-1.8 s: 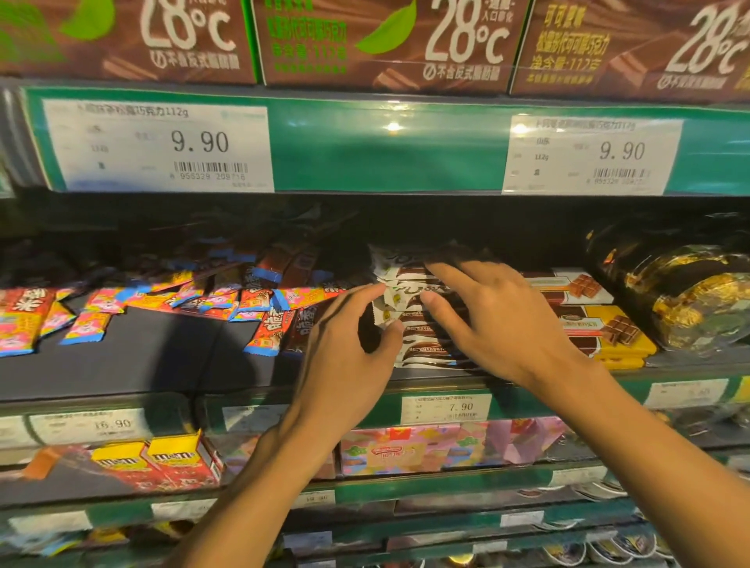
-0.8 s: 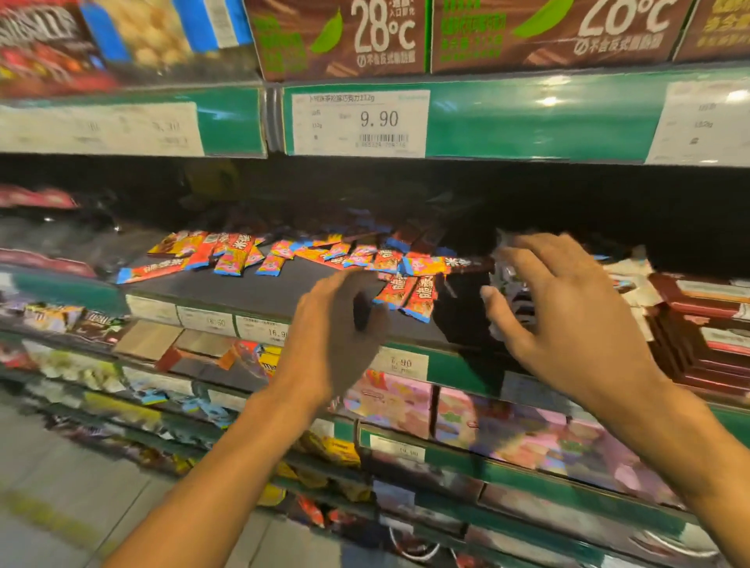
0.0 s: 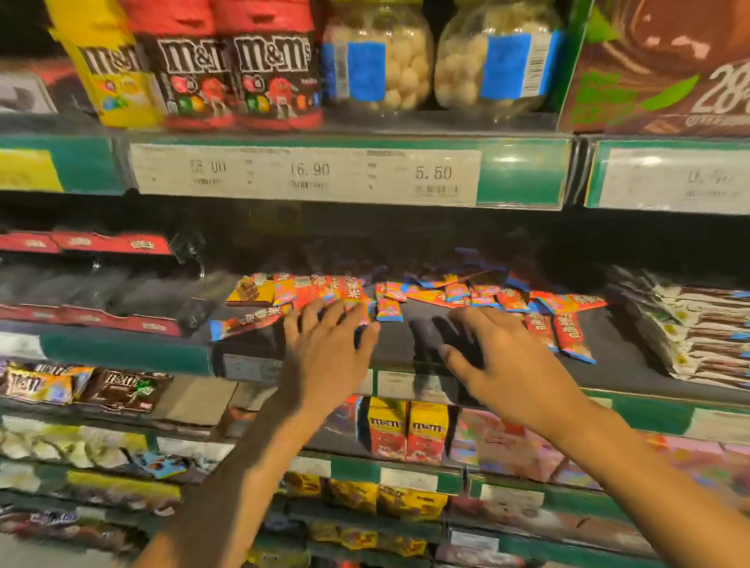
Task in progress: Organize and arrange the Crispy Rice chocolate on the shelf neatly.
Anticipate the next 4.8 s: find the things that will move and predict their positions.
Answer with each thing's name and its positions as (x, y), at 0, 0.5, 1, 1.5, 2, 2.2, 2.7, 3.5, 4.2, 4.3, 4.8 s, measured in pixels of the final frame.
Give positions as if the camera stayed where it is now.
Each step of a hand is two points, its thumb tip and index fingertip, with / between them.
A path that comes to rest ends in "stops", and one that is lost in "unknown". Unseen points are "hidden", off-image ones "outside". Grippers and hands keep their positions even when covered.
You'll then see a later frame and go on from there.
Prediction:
yellow and brown chocolate slab: (252, 290) (252, 290) (252, 290) (252, 290) (252, 290) (252, 290) (264, 294) (282, 299) (249, 283) (258, 289) (380, 281)
red-orange Crispy Rice bar: (380, 301) (355, 300) (371, 326) (338, 308) stops
red-orange Crispy Rice bar: hidden hidden hidden (289, 277) (330, 278) (357, 285) (393, 290) (394, 316) stops
red-orange Crispy Rice bar: (248, 323) (248, 323) (248, 323) (248, 323) (248, 323) (248, 323) (248, 323) (248, 323) (248, 323) (248, 323) (274, 314)
left hand: (374, 323)/(362, 316) (318, 315)/(328, 301) (309, 312)/(299, 310) (250, 265)/(266, 274) (295, 283)/(307, 288) (324, 287)/(337, 300) (280, 294)/(255, 302) (296, 283)/(265, 279) (251, 279)/(245, 261) (268, 285)/(261, 262) (280, 332)/(270, 315)
right hand: (443, 348)/(448, 320) (373, 331)/(392, 321) (398, 337)/(393, 329) (367, 311)/(366, 280) (362, 260)/(357, 263) (383, 262)/(372, 265) (378, 270)/(381, 271) (338, 310)/(337, 289) (266, 291)/(289, 288) (280, 260)/(292, 269) (396, 266)/(396, 260)

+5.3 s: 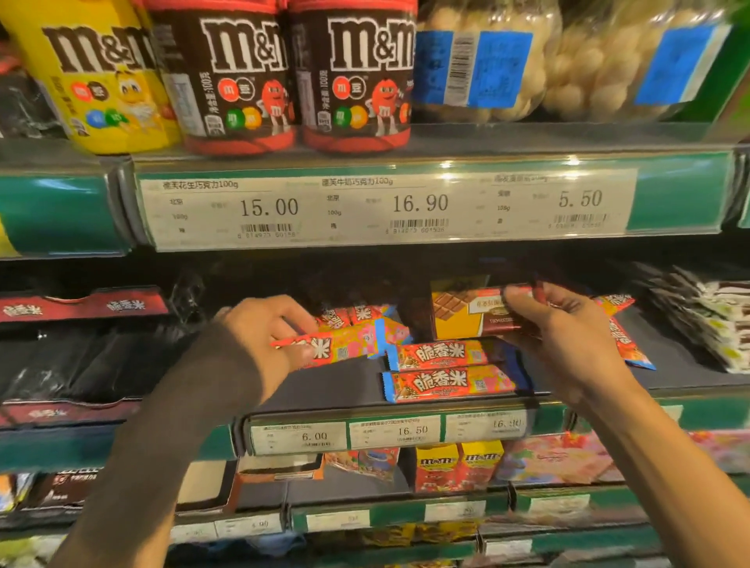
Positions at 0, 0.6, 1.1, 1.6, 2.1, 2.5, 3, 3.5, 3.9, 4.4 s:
yellow and brown chocolate slab: (483, 309) (578, 313) outside outside outside outside outside outside outside outside
red-orange Crispy Rice bar: (334, 345) (420, 325) (322, 326) stops
left hand: (314, 351)/(319, 336) (445, 341)/(459, 338) (641, 408)/(619, 387) outside outside outside outside outside outside outside
right hand: (507, 290)/(498, 297) (602, 311)/(585, 308) outside/(748, 313) outside outside outside outside outside outside outside

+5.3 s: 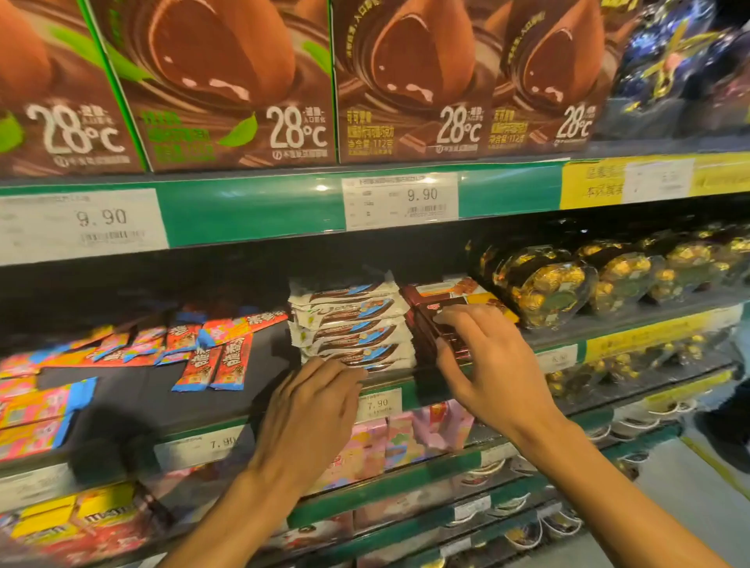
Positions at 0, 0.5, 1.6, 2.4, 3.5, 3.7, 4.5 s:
yellow and brown chocolate slab: (457, 319) (409, 329) hidden hidden hidden hidden hidden
red-orange Crispy Rice bar: (14, 388) (14, 388) outside outside outside outside outside
left hand: (352, 389)/(360, 378) (75, 430)/(90, 415) outside outside outside outside outside
right hand: (439, 343)/(439, 319) (216, 423)/(210, 388) outside outside outside/(1, 377) (10, 368)/(0, 372) outside/(44, 347)

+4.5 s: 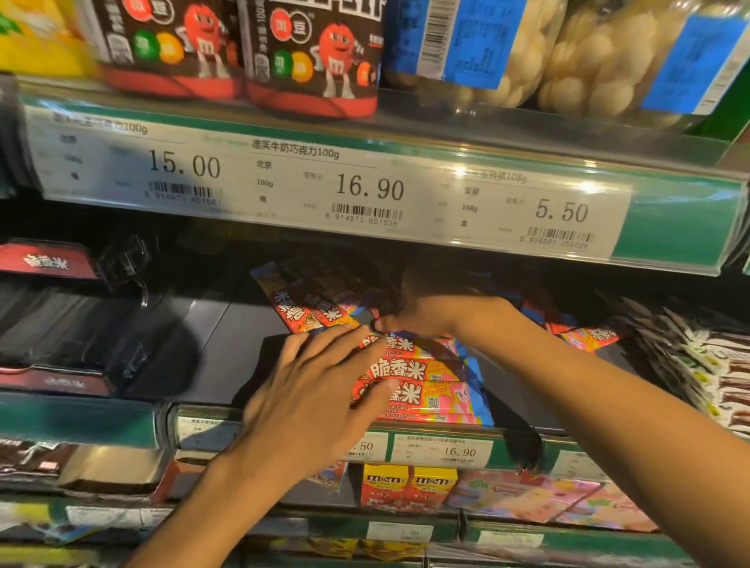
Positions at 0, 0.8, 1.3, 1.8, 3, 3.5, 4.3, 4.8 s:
red-orange Crispy Rice bar: hidden (414, 318) (415, 352) stops
red-orange Crispy Rice bar: hidden hidden (386, 313) (387, 318) (430, 332) (405, 364) (419, 370) (419, 370)
left hand: (394, 377)/(388, 331) (390, 381)/(383, 329) (394, 379)/(382, 333) (390, 380)/(378, 332) (386, 381)/(371, 342) (390, 388)/(373, 332) (393, 389)/(389, 325) (395, 388)/(386, 321)
right hand: (368, 324)/(395, 305) (471, 337)/(454, 317) (463, 366)/(436, 359) (395, 317)/(406, 320) (449, 322)/(444, 329) (415, 360)/(410, 346) (465, 368)/(474, 327) (535, 368)/(589, 379)

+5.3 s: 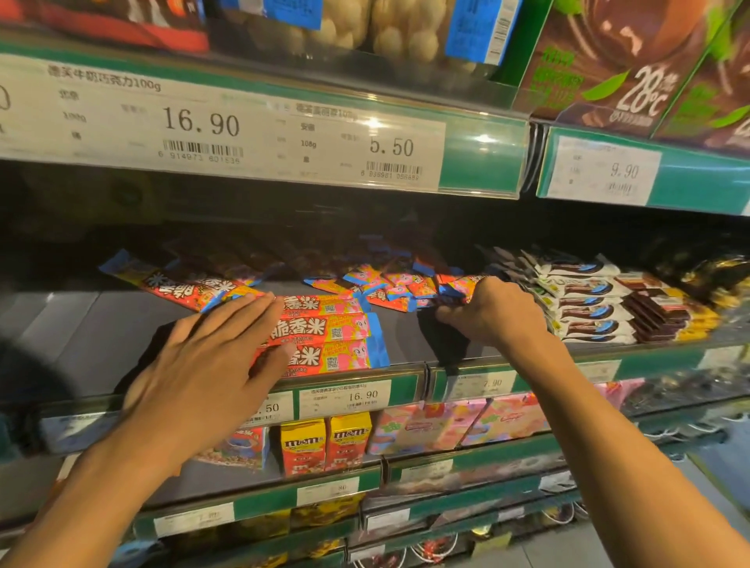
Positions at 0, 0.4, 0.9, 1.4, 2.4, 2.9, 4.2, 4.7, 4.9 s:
red-orange Crispy Rice bar: (455, 305) (459, 308) (452, 305) (389, 295) (326, 292) (319, 308) (298, 304) stops
red-orange Crispy Rice bar: (164, 285) (164, 285) (164, 285) (164, 285) (164, 285) (164, 285) (156, 285) (214, 282) (236, 280)
left hand: (289, 343)/(281, 290) (286, 342)/(279, 299) (290, 349)/(283, 298) (284, 344)/(280, 282) (290, 345)/(278, 287) (287, 342)/(276, 281) (239, 353)/(228, 317) (238, 351)/(238, 319) (235, 351)/(236, 322)
right hand: (435, 308)/(472, 310) (462, 322)/(495, 338) (484, 335)/(480, 304) (371, 329)/(379, 304) (333, 288)/(358, 277) (335, 321)/(374, 279) (174, 282)/(210, 284) unknown

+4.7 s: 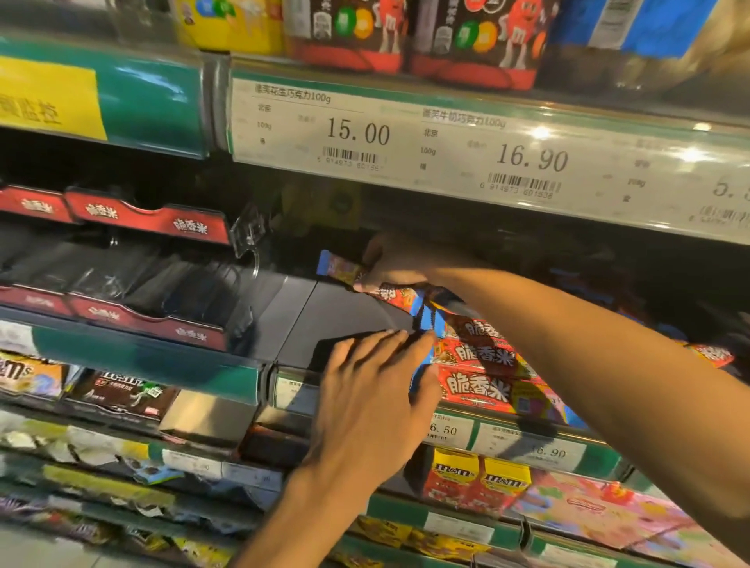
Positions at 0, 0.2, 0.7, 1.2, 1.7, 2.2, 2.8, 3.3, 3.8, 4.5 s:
red-orange Crispy Rice bar: (413, 293) (434, 296) (486, 303) (498, 333) (483, 330) (483, 330) (483, 330) (483, 330) (483, 330) hidden
red-orange Crispy Rice bar: hidden (389, 288) (389, 288) (389, 288) (413, 298) (381, 303) (377, 326) (352, 357) (373, 372) (381, 374)
red-orange Crispy Rice bar: hidden hidden hidden hidden hidden (400, 271) (400, 271) (400, 271) (400, 271) (384, 304)
left hand: (434, 366)/(429, 333) (432, 365)/(426, 335) (437, 366)/(429, 312) (468, 364)/(466, 314) (400, 292)/(411, 278) (385, 307)/(375, 299) (361, 323)/(368, 316) (327, 341)/(353, 336) (356, 346)/(372, 335) (383, 310)/(401, 280)

